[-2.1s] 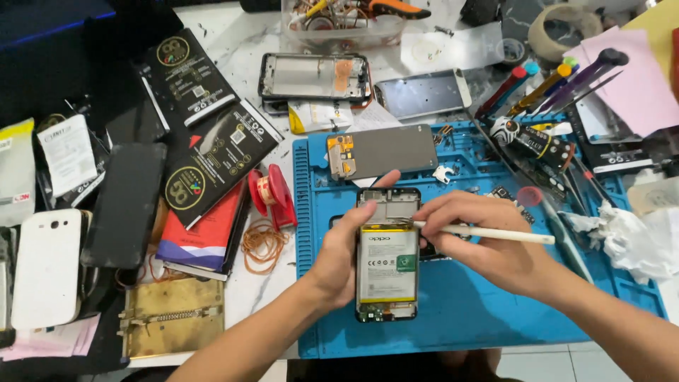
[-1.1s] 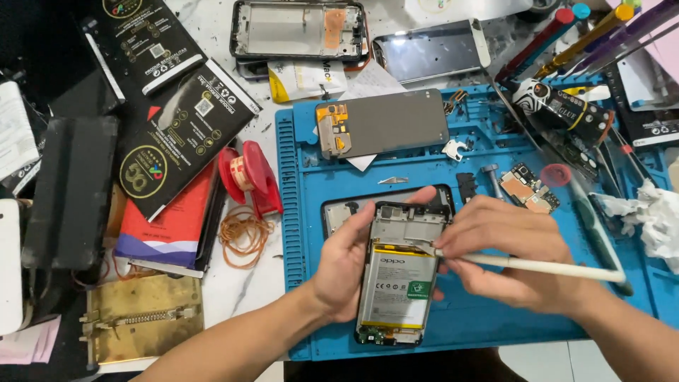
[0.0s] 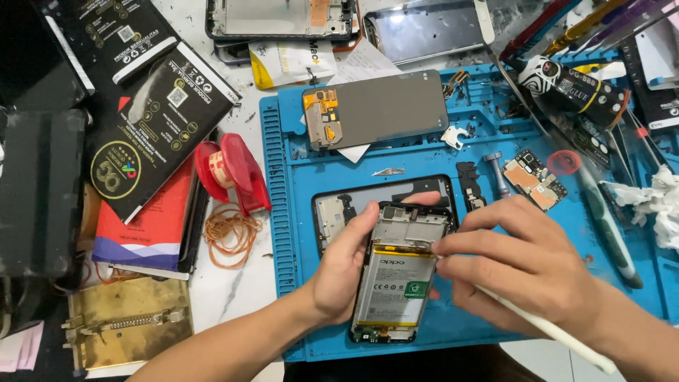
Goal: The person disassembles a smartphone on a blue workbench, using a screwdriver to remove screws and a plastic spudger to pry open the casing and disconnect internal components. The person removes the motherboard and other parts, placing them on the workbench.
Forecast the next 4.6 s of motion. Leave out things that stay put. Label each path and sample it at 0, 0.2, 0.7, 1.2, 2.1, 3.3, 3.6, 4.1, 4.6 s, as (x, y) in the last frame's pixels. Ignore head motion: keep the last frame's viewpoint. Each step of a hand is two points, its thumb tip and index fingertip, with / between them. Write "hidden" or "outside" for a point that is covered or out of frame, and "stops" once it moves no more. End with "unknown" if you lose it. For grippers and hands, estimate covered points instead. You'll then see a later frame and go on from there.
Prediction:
white pen-shaped spudger: (525, 315) (527, 318) (535, 318) (556, 273) (558, 287) (558, 287) (560, 286) (555, 289) (551, 292)
left hand: (374, 199)/(435, 193) (373, 201)/(436, 195) (374, 201)/(438, 196) (375, 204)/(443, 205) (376, 207)/(446, 210) (377, 209)/(446, 212) stops
right hand: (445, 273)/(443, 263) (445, 272)/(443, 265) (451, 269)/(454, 265) (463, 261)/(461, 263) (465, 267)/(463, 272) (466, 270)/(460, 273) (466, 272)/(461, 273) (461, 273)/(459, 275) (461, 276)/(456, 275)

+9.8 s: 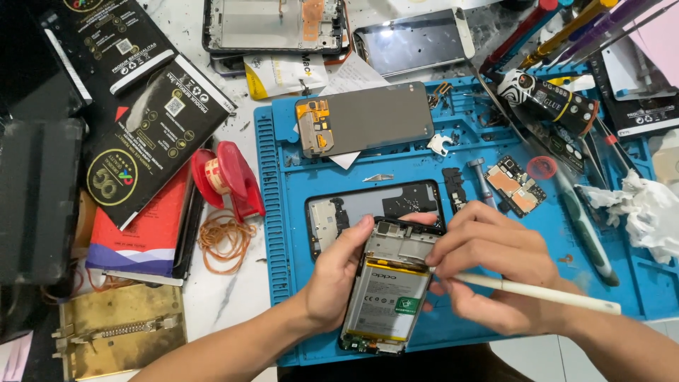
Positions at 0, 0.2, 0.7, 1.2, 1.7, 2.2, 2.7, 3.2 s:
white pen-shaped spudger: (526, 290) (526, 289) (526, 290) (527, 289) (528, 289) (522, 297) (519, 307) (515, 306)
right hand: (445, 275)/(442, 277) (446, 273)/(442, 275) (446, 275)/(442, 276) (446, 276)/(444, 275) (441, 273)/(439, 272) (436, 275)/(434, 273) (430, 276)/(433, 273) (429, 275)/(433, 273)

